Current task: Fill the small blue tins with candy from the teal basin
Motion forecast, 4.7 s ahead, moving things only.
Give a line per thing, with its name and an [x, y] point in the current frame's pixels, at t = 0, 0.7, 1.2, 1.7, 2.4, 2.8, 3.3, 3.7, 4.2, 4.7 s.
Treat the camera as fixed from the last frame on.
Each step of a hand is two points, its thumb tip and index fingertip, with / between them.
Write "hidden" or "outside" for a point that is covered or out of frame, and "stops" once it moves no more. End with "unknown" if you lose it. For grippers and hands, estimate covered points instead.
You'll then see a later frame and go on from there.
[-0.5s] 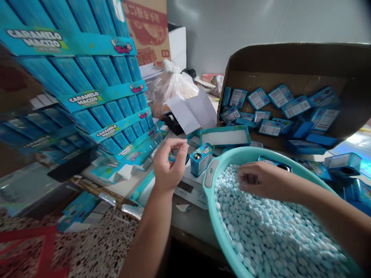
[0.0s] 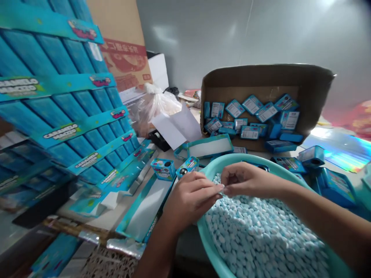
small blue candy tin: [188, 168] [188, 168] [188, 168] [188, 168] [188, 168] [188, 168] [187, 171] [183, 173] [163, 174] [140, 170]
left hand: [217, 195]/[223, 189] [215, 197]/[220, 193] [209, 199]/[215, 193] [183, 173]/[183, 170] [160, 162]/[160, 155] [151, 162]/[156, 158] [189, 178]/[186, 162] [181, 176]/[177, 161] [158, 168]/[149, 174] [154, 162]/[148, 174]
right hand: [222, 194]/[225, 191] [218, 203]/[220, 189] [219, 208]/[216, 190] [216, 197]/[216, 190] [222, 181]/[214, 166] [220, 195]/[213, 187] [220, 194]/[214, 187] [220, 193]/[213, 187] [220, 195]/[213, 190] [220, 192]/[213, 191]

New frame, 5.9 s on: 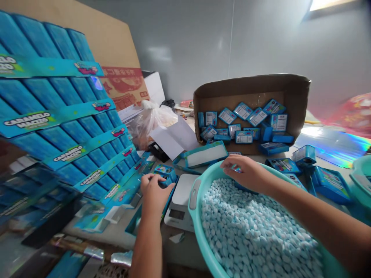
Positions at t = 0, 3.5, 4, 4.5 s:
small blue candy tin: hidden hidden [68, 266] [65, 275]
left hand: [171, 182]/[163, 182] outside outside outside

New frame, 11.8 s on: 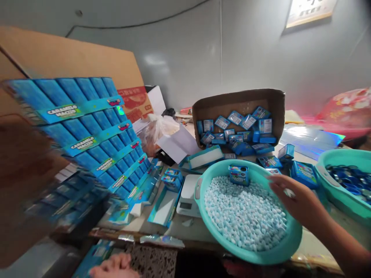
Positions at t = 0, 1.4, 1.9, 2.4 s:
small blue candy tin: [238, 175] [185, 176] [191, 176] [192, 175]
left hand: [130, 239]/[138, 234] [156, 222]/[153, 236] stops
right hand: [270, 188]/[265, 183] [191, 178]/[186, 167] [188, 179]/[186, 165] [221, 213]/[211, 197]

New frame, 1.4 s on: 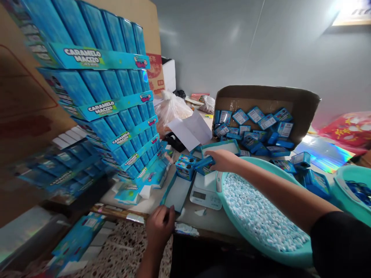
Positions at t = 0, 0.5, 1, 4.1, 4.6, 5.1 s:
small blue candy tin: [204, 164] [212, 166] stops
right hand: [211, 168]/[205, 156] [212, 169]/[209, 153] [242, 207]/[229, 190] unknown

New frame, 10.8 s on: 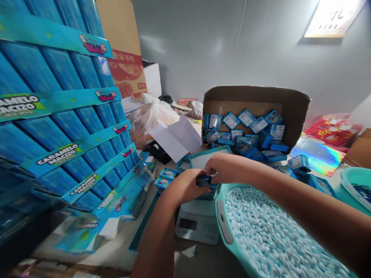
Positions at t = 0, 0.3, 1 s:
right hand: [216, 180]/[214, 180] [213, 180]/[209, 178] [246, 219]/[240, 211]

